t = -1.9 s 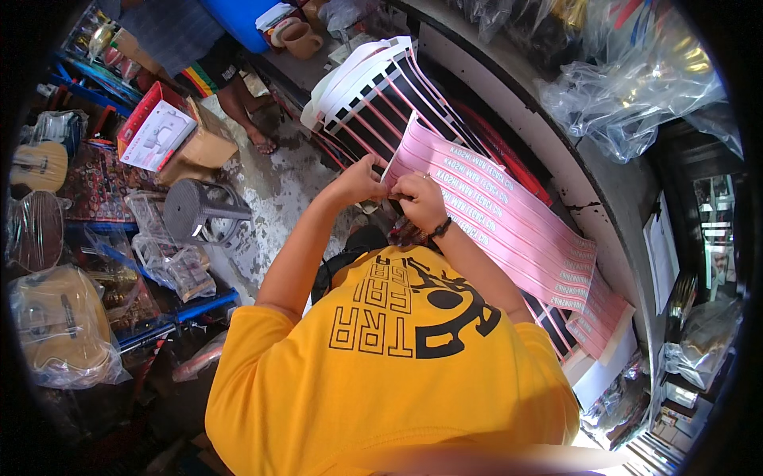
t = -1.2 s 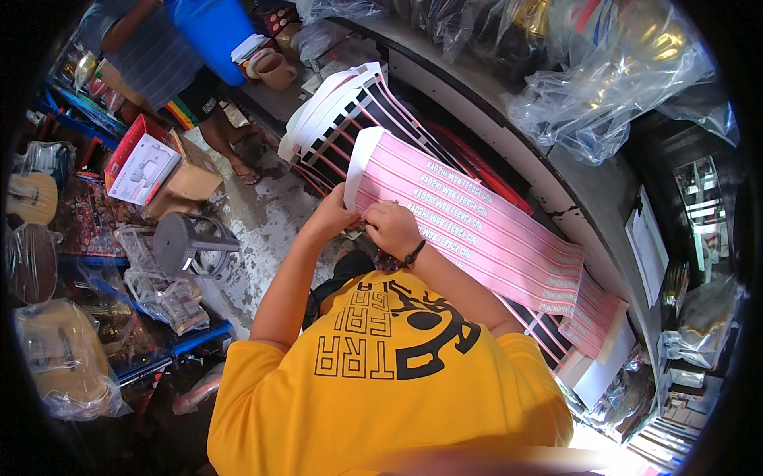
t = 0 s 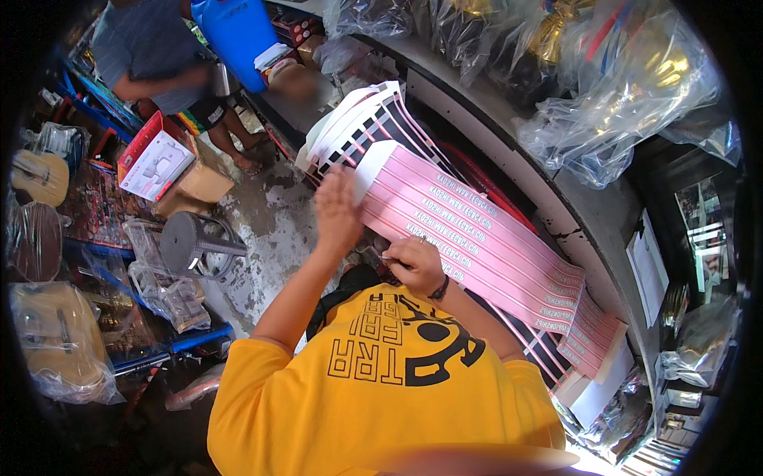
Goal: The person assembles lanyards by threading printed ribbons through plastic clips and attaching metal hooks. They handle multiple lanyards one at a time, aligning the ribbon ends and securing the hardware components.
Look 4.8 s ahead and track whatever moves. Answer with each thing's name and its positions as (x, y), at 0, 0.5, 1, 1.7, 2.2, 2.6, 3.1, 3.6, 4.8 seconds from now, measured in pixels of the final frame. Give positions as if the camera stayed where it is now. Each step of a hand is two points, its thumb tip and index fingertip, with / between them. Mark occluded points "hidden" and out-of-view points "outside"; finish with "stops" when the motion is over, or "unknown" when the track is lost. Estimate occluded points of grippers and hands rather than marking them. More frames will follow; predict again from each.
pink printed transfer sheet: (470, 232) (483, 252) stops
bunch of black and red lanyard ribbons: (389, 267) (398, 276) (407, 267) (331, 281) (276, 385) (284, 400) (304, 403) (289, 425) (292, 421)
long red-striped tape strip: hidden hidden hidden (274, 173) (237, 322) (267, 357) (289, 361) (265, 380) hidden
left hand: (366, 202)/(348, 174) (402, 238)/(408, 210) (366, 236)/(393, 218) (337, 326)/(349, 319) (243, 338)/(237, 310) (223, 354)/(236, 343) (240, 364)/(248, 360) (271, 373)/(274, 371) (267, 376)/(277, 375)
right hand: (392, 262)/(390, 256) (395, 271)/(393, 265) (413, 233)/(418, 226) (272, 164)/(291, 145) (220, 327)/(238, 315) (303, 353)/(307, 318) (363, 359)/(375, 322) (276, 400)/(260, 396) (284, 390)/(268, 393)

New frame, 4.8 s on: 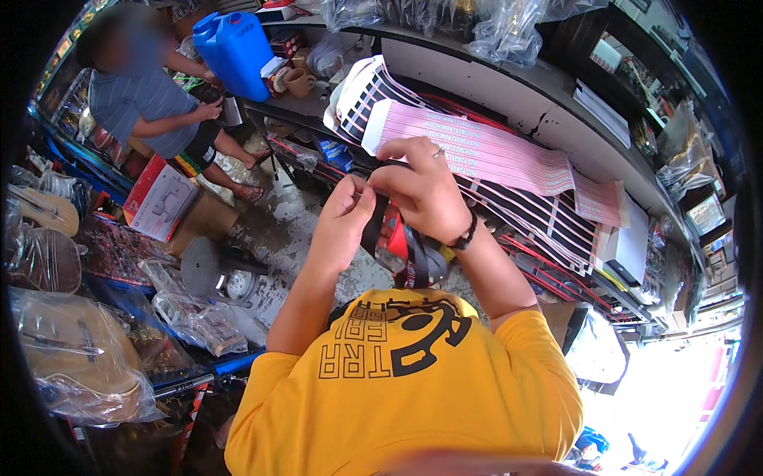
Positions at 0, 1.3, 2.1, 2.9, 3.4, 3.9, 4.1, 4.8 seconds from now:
bunch of black and red lanyard ribbons: (399, 242) (395, 258) (396, 248) (396, 240) (396, 251) (394, 235) (392, 236) (414, 224)
long red-striped tape strip: hidden (378, 210) (395, 221) (408, 199) (404, 198) (401, 196) (400, 191) (419, 148)
left hand: (370, 186)/(375, 194) (377, 215)/(382, 219) (369, 211)/(382, 214) (372, 207)/(387, 205) (396, 217)/(395, 204) (367, 204)/(375, 197) (352, 199)/(358, 197) (425, 190)/(414, 176)
right hand: (389, 189)/(380, 180) (400, 220)/(388, 209) (430, 196)/(428, 179) (425, 194)/(420, 184) (425, 200)/(420, 185) (427, 192)/(425, 183) (438, 176)/(434, 169) (440, 127)/(425, 117)

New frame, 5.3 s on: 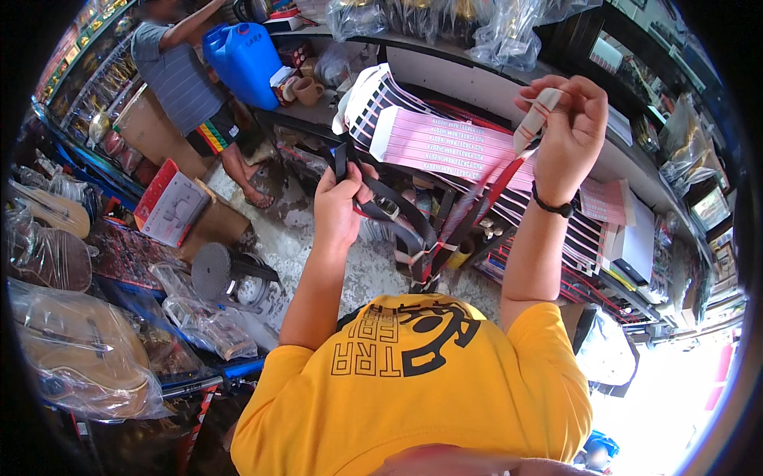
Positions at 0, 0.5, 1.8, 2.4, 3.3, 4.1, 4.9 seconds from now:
bunch of black and red lanyard ribbons: (411, 226) (435, 222) (485, 197) (515, 163) (554, 153) (561, 143) (565, 147)
long red-striped tape strip: (534, 119) (451, 102) (530, 62) (571, 57) (612, 74) (598, 57) (630, 83)
left hand: (361, 165)/(364, 164) (457, 181)/(437, 153) (521, 142)/(510, 123) (526, 88)/(524, 90) (563, 94)/(545, 89) (569, 97)/(573, 98) (574, 107)/(574, 114)
right hand: (542, 94)/(552, 72) (471, 70)/(459, 54) (564, 8)/(556, 1) (611, 33)/(607, 30) (638, 27)/(636, 23) (632, 11)/(628, 9) (681, 68)/(682, 64)

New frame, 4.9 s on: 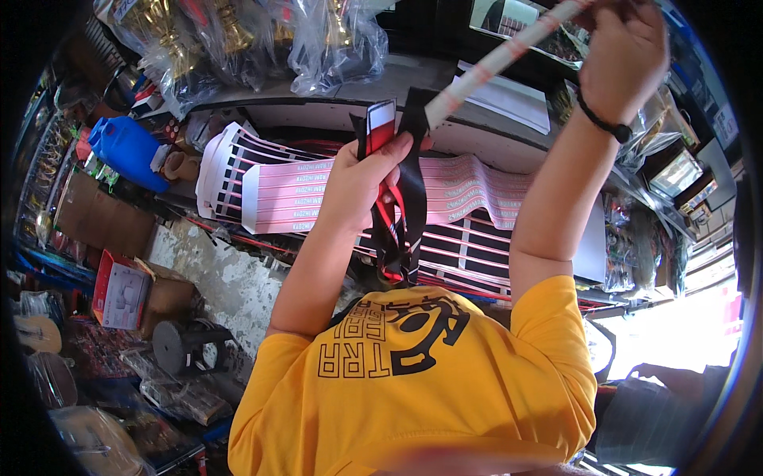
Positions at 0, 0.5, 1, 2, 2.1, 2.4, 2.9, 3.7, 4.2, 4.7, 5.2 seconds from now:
bunch of black and red lanyard ribbons: (397, 208) (378, 233) (378, 232) (332, 231) (330, 231) (313, 231) (343, 225) (337, 232) (363, 241) (316, 245) (314, 242)
long red-striped tape strip: (501, 57) (600, 181) (579, 171) stops
narrow red-striped tape strip: hidden hidden hidden (376, 247) (374, 244) hidden hidden hidden (359, 232) (353, 244) (349, 248)
left hand: (401, 138)/(411, 144) (377, 189)/(383, 192) (377, 184)/(377, 175) (216, 162)/(229, 141) (203, 165)/(214, 145) (252, 157)/(271, 155) (252, 248)/(274, 260) (343, 234)/(339, 221) (318, 242)/(359, 247) (344, 230)/(344, 212) (337, 227)/(327, 221)
right hand: outside (610, 125)/(608, 120) (575, 140)/(584, 128) (386, 252)/(381, 245) (386, 246)/(382, 241) (350, 282)/(316, 248) (342, 250)/(331, 207) (364, 268)/(351, 220) (367, 243)/(362, 209) (363, 241)/(354, 225) (364, 246)/(353, 225)

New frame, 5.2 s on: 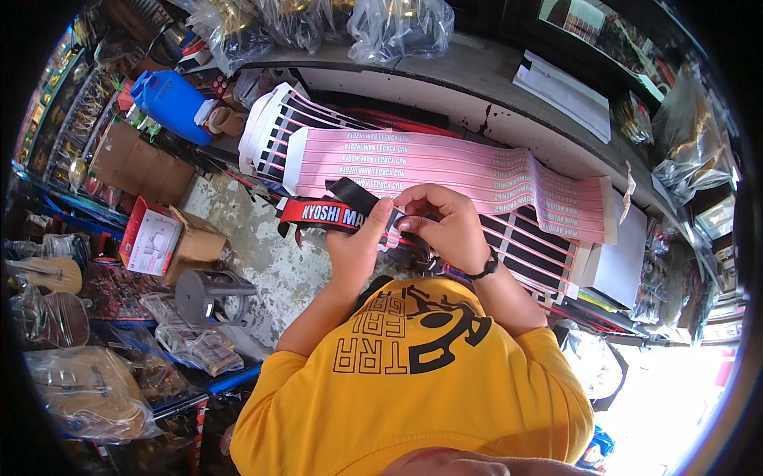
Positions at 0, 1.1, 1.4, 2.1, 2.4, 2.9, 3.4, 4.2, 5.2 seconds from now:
bunch of black and red lanyard ribbons: (355, 214) (368, 242) (371, 238) (373, 232) (363, 231) (368, 221) (384, 224) (385, 211) (351, 222)
narrow red-striped tape strip: (391, 226) (411, 240) (410, 242) (404, 247) (398, 243) (394, 241) (403, 229) (413, 217) (433, 241)
left hand: (382, 203)/(373, 194) (398, 227)/(402, 223) (401, 228)/(404, 222) (399, 223)/(397, 212) (391, 216)/(391, 212) (377, 199)/(384, 209) (401, 213)/(398, 202) (366, 190)/(381, 188) (294, 184)/(305, 185)
right hand: (407, 226)/(399, 203) (417, 235)/(413, 225) (427, 238)/(414, 237) (422, 239)/(415, 233) (419, 234)/(413, 227) (419, 239)/(416, 231) (424, 213)/(419, 206) (440, 206)/(442, 202) (460, 265)/(461, 263)

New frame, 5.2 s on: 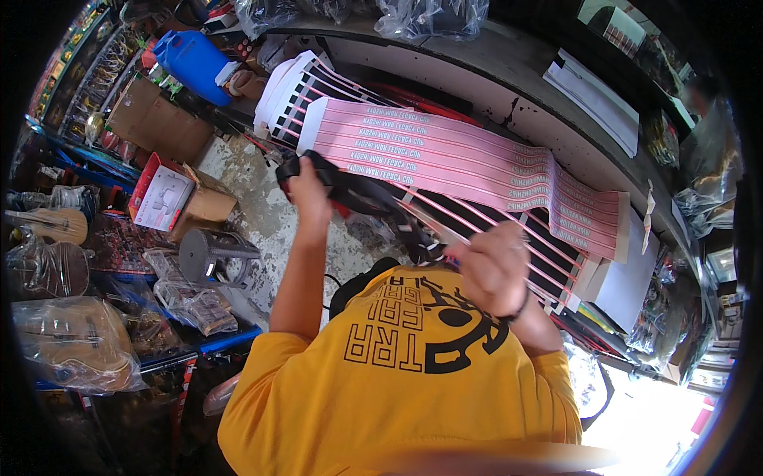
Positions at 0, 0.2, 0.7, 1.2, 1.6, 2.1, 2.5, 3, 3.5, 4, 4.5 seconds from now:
bunch of black and red lanyard ribbons: (358, 196) (348, 197) (364, 199) (377, 188) (392, 190) (391, 189) (394, 191) (397, 196) (390, 186) (378, 182) (404, 197)
narrow red-striped tape strip: (434, 226) (461, 200) (546, 175) (646, 205) (644, 210) (638, 222) stops
short tape strip: hidden hidden hidden hidden hidden hidden (422, 204) (411, 211) (401, 211) (415, 214) (443, 274)
left hand: (305, 151)/(316, 154) (311, 158)/(322, 160) (325, 157)/(334, 159) (351, 155)/(358, 158) (367, 153)/(385, 161) (369, 156)/(387, 165) (412, 190)/(405, 171) (406, 183)/(394, 165) (404, 181)/(383, 159) (402, 177)/(395, 171) (395, 166)/(391, 172)
right hand: (461, 256)/(462, 255) (485, 238)/(496, 234) (536, 193)/(555, 193) (650, 186)/(662, 201) (655, 168)/(668, 162) (415, 225)/(428, 196) (439, 199)/(428, 200) (427, 220)/(433, 196) (418, 221)/(421, 204) (431, 211)/(431, 205) (456, 276)/(458, 275)

